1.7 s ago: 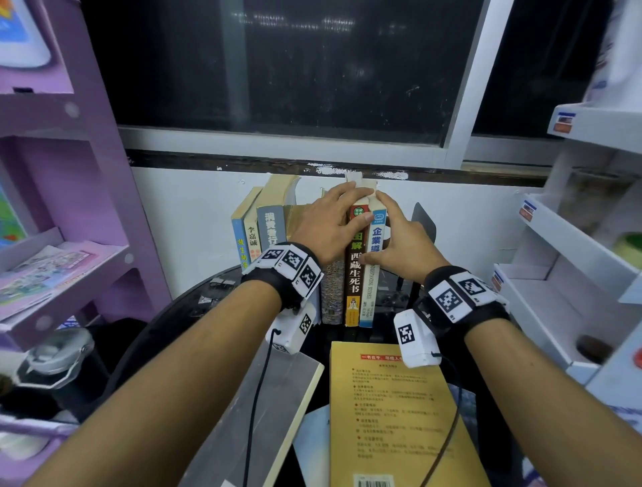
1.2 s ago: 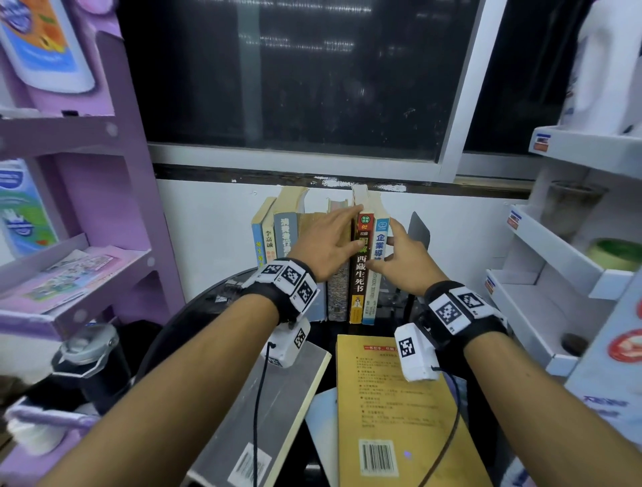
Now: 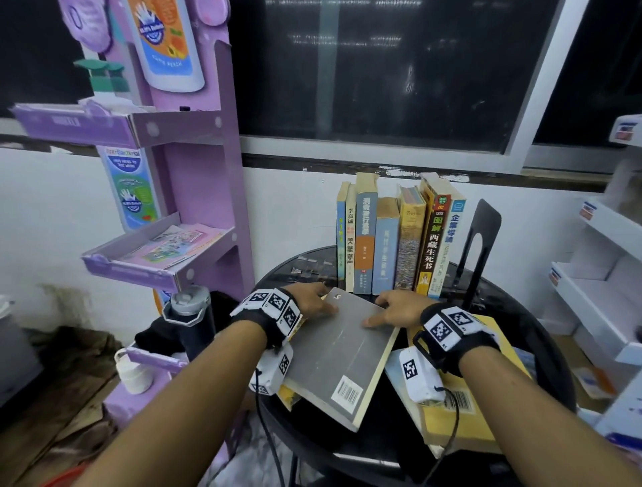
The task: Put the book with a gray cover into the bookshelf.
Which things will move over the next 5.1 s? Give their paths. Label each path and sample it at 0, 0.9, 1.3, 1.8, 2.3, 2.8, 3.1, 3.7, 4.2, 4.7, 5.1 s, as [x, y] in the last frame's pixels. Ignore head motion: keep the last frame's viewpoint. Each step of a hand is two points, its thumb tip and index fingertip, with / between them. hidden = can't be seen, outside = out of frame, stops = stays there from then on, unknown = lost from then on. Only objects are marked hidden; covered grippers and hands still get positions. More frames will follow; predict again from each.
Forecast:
gray book: [339, 353] [341, 333] [359, 301] [405, 282] [491, 290] [505, 268] [489, 257] [464, 245] [457, 252] stops
left hand: [337, 309]/[328, 294] [346, 287]/[337, 278] [354, 264]/[355, 250] [395, 243]/[393, 225] [431, 215]/[431, 209] [462, 200]/[459, 186] [471, 204]/[465, 191] [456, 208]/[454, 194] stops
right hand: [359, 322]/[375, 307] [359, 302]/[369, 278] [373, 271]/[381, 247] [420, 245]/[411, 207] [505, 235]/[494, 210] [521, 220]/[513, 198] [502, 213]/[500, 190] [469, 210]/[475, 187] [451, 220]/[459, 197] [452, 252]/[455, 200] [449, 248]/[453, 199]

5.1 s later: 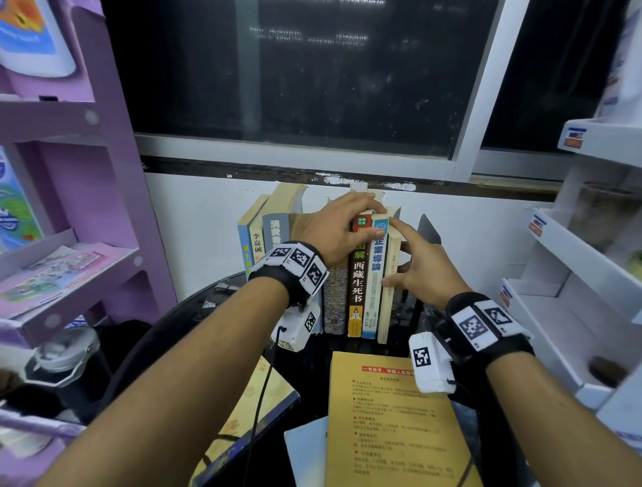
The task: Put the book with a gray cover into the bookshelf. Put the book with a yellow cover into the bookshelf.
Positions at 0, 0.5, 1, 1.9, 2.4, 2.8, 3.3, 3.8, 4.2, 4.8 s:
yellow book with red banner and barcode: [394, 428] [394, 428] [394, 428] [394, 428] [394, 428] [394, 428] [398, 441] [400, 440] [399, 420] [388, 343]
left hand: [381, 228]/[382, 211] [380, 228]/[381, 210] [380, 227]/[380, 210] [370, 246]/[374, 207] [356, 301]/[358, 278] [358, 365]/[348, 341] [363, 381]/[350, 350] [360, 383]/[357, 350] [365, 359]/[362, 328] [368, 286]/[359, 244]
right hand: [381, 280]/[386, 218] [381, 278]/[383, 221] [378, 278]/[385, 222] [395, 283]/[397, 252] [398, 336]/[403, 310] [400, 374]/[406, 343] [408, 403]/[411, 353] [408, 401]/[408, 358] [414, 387]/[415, 342] [436, 309]/[433, 268]

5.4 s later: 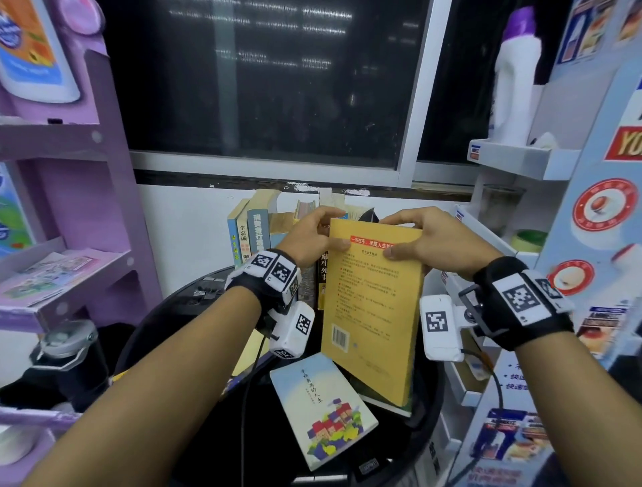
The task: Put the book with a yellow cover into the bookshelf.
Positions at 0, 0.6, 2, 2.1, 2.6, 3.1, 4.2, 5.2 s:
yellow book with red banner and barcode: [373, 306] [391, 285] [363, 244] [363, 244] [358, 248] stops
left hand: [346, 241]/[344, 213] [353, 217]/[350, 198] [360, 230]/[348, 221] [360, 231]/[348, 221] [348, 235]/[349, 217] [347, 236]/[342, 203] [342, 239]/[338, 207] [322, 278]/[323, 244]
right hand: [381, 249]/[377, 225] [399, 231]/[403, 208] [362, 209]/[369, 190] [361, 209]/[365, 193] [352, 213]/[360, 197] [351, 219]/[355, 197] [350, 247]/[351, 202] [343, 280]/[347, 247]

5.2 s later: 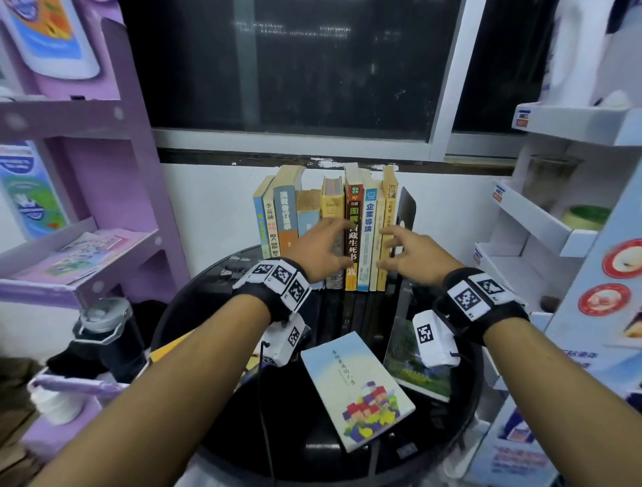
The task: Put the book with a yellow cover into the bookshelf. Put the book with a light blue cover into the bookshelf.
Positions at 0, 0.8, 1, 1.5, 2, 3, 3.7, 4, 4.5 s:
light blue book with colorful houses: [356, 390] [354, 387] [355, 388] [351, 371] [364, 332] [422, 269] [405, 252] [400, 247] [397, 244]
left hand: [354, 260]/[354, 224] [331, 384]/[333, 340] [326, 385]/[331, 343] [327, 354]/[323, 334] [354, 299]/[351, 279] [397, 194]/[395, 175] [403, 206]/[394, 182] stops
right hand: [376, 263]/[379, 228] [351, 381]/[356, 343] [355, 387]/[358, 340] [353, 363]/[346, 315] [375, 300]/[366, 282] [425, 251]/[423, 235] [399, 246]/[398, 224] [390, 246]/[393, 219] [388, 259]/[388, 221]

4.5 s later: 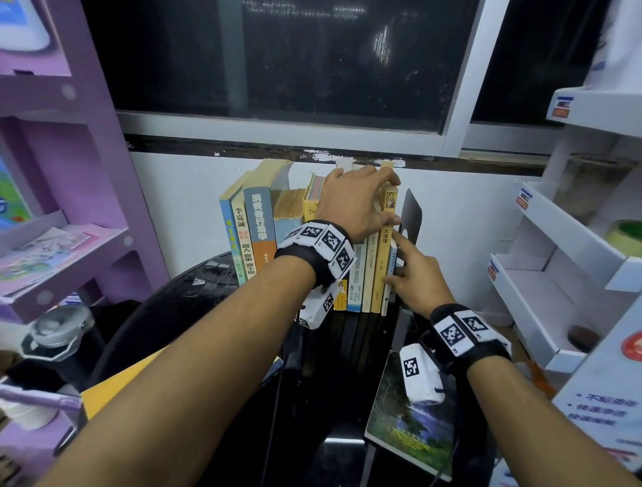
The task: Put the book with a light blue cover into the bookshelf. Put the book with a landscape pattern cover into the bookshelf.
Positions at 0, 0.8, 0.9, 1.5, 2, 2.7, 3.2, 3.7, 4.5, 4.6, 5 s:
green waterfall landscape book: [410, 416] [410, 416] [410, 416] [410, 416] [411, 415] [415, 408] [410, 370] [421, 324] [405, 293] [404, 289] [399, 282]
left hand: [401, 216]/[393, 183] [400, 216]/[396, 182] [399, 216]/[398, 180] [399, 272]/[406, 247] [408, 391]/[403, 341] [410, 416]/[405, 343] [406, 364]/[397, 320] [400, 274]/[396, 238] [396, 208]/[399, 171] [396, 214]/[399, 174] [396, 212]/[396, 181]
right hand: [385, 275]/[387, 229] [386, 272]/[388, 229] [390, 271]/[392, 228] [399, 333]/[401, 297] [417, 409]/[424, 359] [430, 434]/[429, 365] [426, 374]/[423, 338] [435, 307]/[426, 294] [402, 287]/[402, 264] [398, 291]/[399, 260] [392, 286]/[393, 247]

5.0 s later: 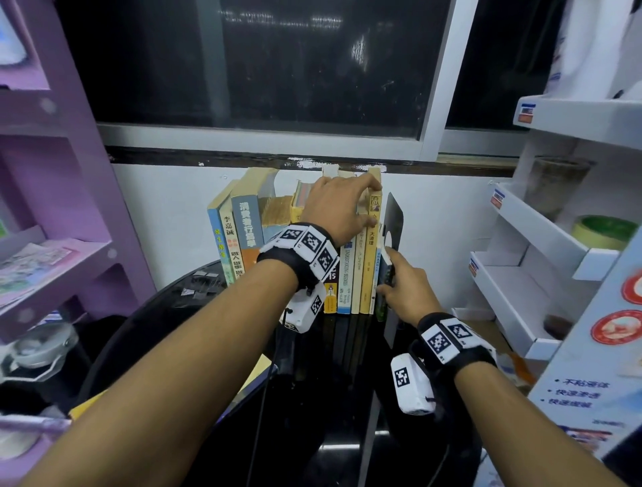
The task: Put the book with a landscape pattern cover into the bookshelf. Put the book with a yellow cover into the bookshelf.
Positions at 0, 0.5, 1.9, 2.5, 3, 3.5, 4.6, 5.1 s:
yellow book with gold medallion and branch: [249, 380] [249, 380] [249, 380] [249, 380] [217, 375] [225, 373] [244, 346] [317, 315]
left hand: [379, 214]/[377, 186] [377, 214]/[375, 186] [344, 226]/[352, 197] [246, 296]/[246, 265] [203, 367]/[194, 331] [199, 387]/[187, 334] [224, 322]/[215, 305] [302, 286]/[293, 272]
right hand: [378, 285]/[377, 249] [377, 282]/[373, 242] [375, 269]/[382, 261] [260, 331]/[291, 309] [209, 376]/[252, 358] [214, 400]/[255, 371] [237, 344]/[261, 309] [320, 302]/[315, 267]

